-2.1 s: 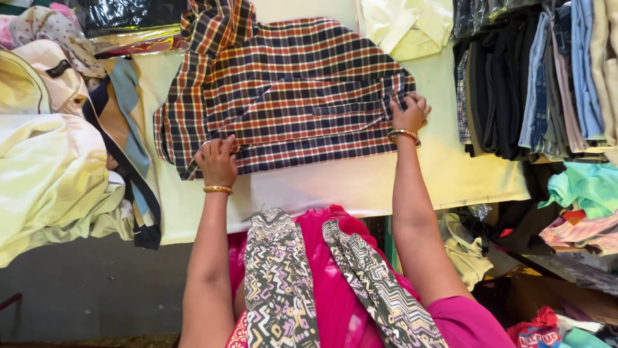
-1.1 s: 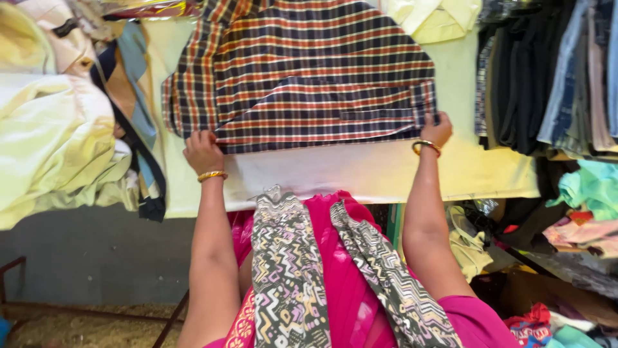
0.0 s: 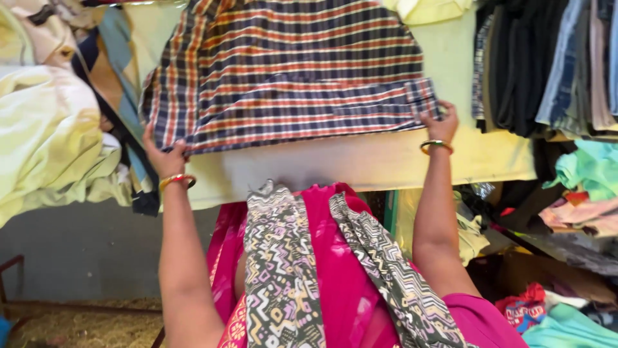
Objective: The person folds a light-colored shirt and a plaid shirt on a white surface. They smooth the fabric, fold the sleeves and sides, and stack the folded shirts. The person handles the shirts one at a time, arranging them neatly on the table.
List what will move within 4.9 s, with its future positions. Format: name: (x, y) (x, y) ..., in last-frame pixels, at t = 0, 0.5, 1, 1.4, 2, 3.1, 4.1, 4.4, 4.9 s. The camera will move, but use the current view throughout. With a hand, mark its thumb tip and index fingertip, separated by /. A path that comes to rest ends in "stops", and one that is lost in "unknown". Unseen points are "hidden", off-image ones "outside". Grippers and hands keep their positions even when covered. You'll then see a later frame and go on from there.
red and navy plaid shirt: (290, 75) (287, 78) (285, 76) (282, 77) (289, 85) (287, 98) (294, 92) (289, 97) (284, 98)
left hand: (186, 143)/(155, 123) (294, 142)/(293, 119) (238, 149)/(218, 126) (235, 146)/(215, 122) (224, 8)/outside (192, 32)/(188, 34) (186, 62)/(184, 63) (188, 88)/(188, 83) (261, 43)/(256, 27)
right hand: (418, 117)/(437, 102) (324, 138)/(319, 117) (379, 125)/(390, 101) (381, 122)/(391, 101) (400, 36)/(413, 27) (382, 48)/(387, 41) (417, 61)/(416, 61) (418, 81)/(409, 71) (363, 90)/(367, 75)

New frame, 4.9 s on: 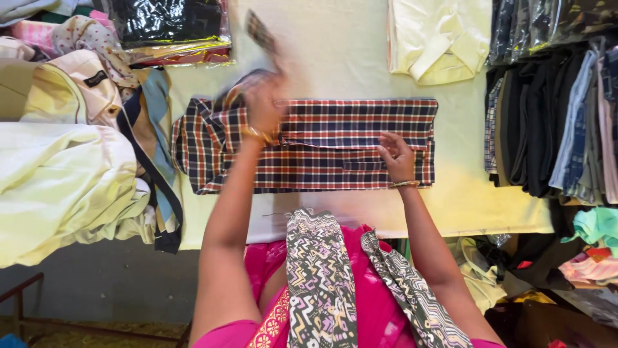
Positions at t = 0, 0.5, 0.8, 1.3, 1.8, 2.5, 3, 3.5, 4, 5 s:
red and navy plaid shirt: (304, 145) (309, 143) (311, 144) (318, 144) (314, 142) (315, 144) (314, 146) (299, 141) (301, 142) (277, 154)
left hand: (287, 102)/(284, 87) (249, 123)/(259, 104) (233, 131)/(228, 116) (233, 120)/(227, 110) (230, 103)/(220, 98) (260, 120)/(241, 100) (238, 118)/(221, 99) (294, 129)/(291, 111) (409, 156)/(409, 140) (333, 150)/(351, 150)
right hand: (380, 145)/(384, 131) (357, 177)/(365, 139) (381, 190)/(375, 175) (469, 148)/(475, 142) (440, 117)/(447, 112) (386, 121)/(401, 100) (401, 116)/(418, 96) (425, 138)/(464, 119) (429, 145)/(447, 138) (361, 175)/(369, 147)

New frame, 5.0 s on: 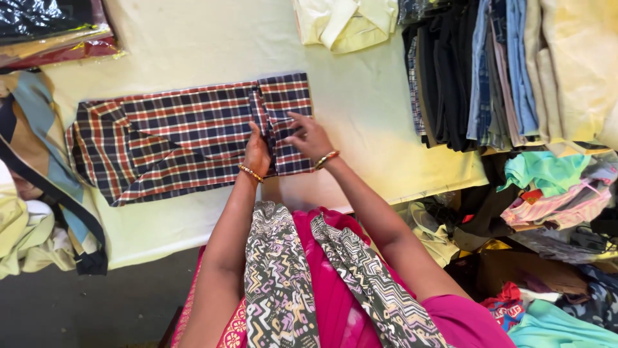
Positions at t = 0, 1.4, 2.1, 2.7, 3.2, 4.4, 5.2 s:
red and navy plaid shirt: (198, 138) (196, 140) (194, 143) (197, 140) (183, 143) (177, 147) (206, 141)
left hand: (252, 122)/(274, 120) (276, 141)/(271, 119) (286, 139)/(281, 120) (289, 148)/(282, 128) (246, 136)/(261, 124) (274, 164)/(250, 141) (294, 132)/(274, 119)
right hand: (286, 142)/(289, 112) (280, 127)/(280, 120) (303, 126)/(298, 112) (289, 139)/(289, 111) (265, 142)/(269, 121) (249, 89)/(248, 72) (296, 134)/(301, 108)

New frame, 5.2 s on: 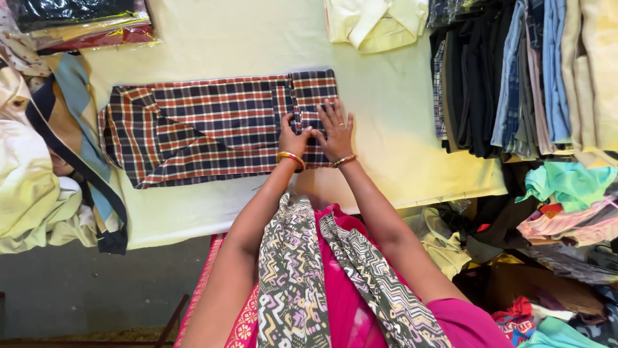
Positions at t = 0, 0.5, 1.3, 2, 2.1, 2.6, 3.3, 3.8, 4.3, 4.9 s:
red and navy plaid shirt: (222, 128) (229, 127) (214, 128) (213, 129) (210, 129) (184, 130) (201, 138) (200, 145) (164, 107) (229, 119)
left hand: (309, 128)/(290, 114) (313, 126)/(292, 97) (261, 135)/(249, 105) (277, 145)/(264, 125) (272, 144)/(262, 129) (189, 161)/(185, 151) (214, 173)/(209, 173) (176, 181)/(164, 181) (132, 150)/(124, 144) (201, 159)/(200, 151)
right hand: (311, 130)/(319, 105) (310, 136)/(316, 105) (268, 154)/(265, 120) (298, 126)/(308, 97) (288, 127)/(299, 95) (198, 132)/(187, 111) (190, 96)/(187, 97) (160, 102)/(155, 101) (197, 63)/(192, 61) (291, 124)/(285, 114)

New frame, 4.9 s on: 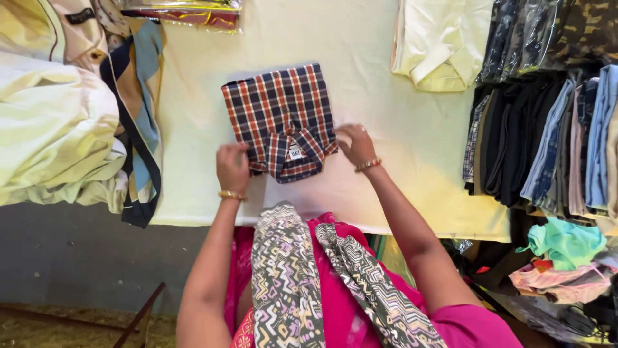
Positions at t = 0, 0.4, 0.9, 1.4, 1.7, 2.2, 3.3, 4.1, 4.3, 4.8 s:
red and navy plaid shirt: (280, 121) (283, 116) (280, 111) (282, 114) (283, 115) (280, 116) (259, 109) outside (294, 11) (294, 11)
cream shirt: (444, 41) (444, 41) (444, 41) (444, 41) (444, 41) (444, 41) (444, 41) (444, 41) (444, 41) (442, 21)
left hand: (244, 152)/(245, 145) (238, 92)/(220, 70) (276, 105)/(272, 80) (277, 111)/(263, 83) (276, 117)/(264, 88) (252, 167)/(248, 149) (222, 132)/(224, 130) (258, 2)/outside (258, 22)/outside (300, 99)/(300, 83)
right hand: (337, 139)/(334, 128) (310, 73)/(321, 56) (283, 96)/(280, 72) (293, 102)/(303, 74) (297, 104)/(306, 76) (335, 147)/(337, 128) (302, 125)/(307, 121) (343, 35)/(347, 24) (358, 50)/(374, 26) (409, 77)/(424, 54)

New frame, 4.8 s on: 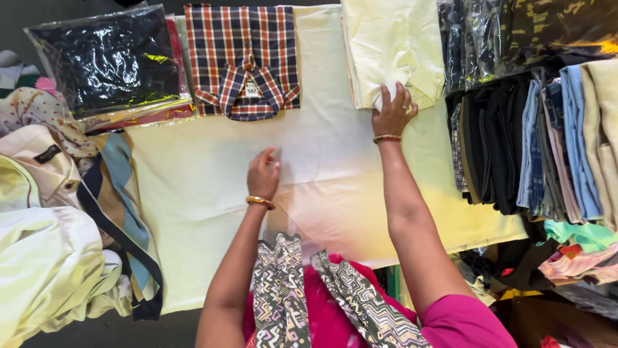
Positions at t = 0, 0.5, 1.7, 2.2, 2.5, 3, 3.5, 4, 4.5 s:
cream shirt: (393, 50) (401, 37) (297, 165) (290, 191) (287, 189) (290, 187) (286, 194) (291, 186) (292, 181)
left hand: (278, 164)/(273, 149) (315, 182)/(316, 174) (279, 206)/(270, 189) (187, 240)/(179, 218) (194, 229)/(175, 219) (198, 231)/(182, 216) (199, 230)/(187, 211) (238, 214)/(227, 195) (259, 202)/(250, 182)
right hand: (378, 107)/(385, 84) (422, 80)/(425, 67) (313, 194)/(298, 181) (403, 164)/(400, 151) (395, 153)/(396, 142) (225, 216)/(228, 193) (207, 223)/(209, 201) (242, 206)/(239, 191) (264, 192)/(266, 169)

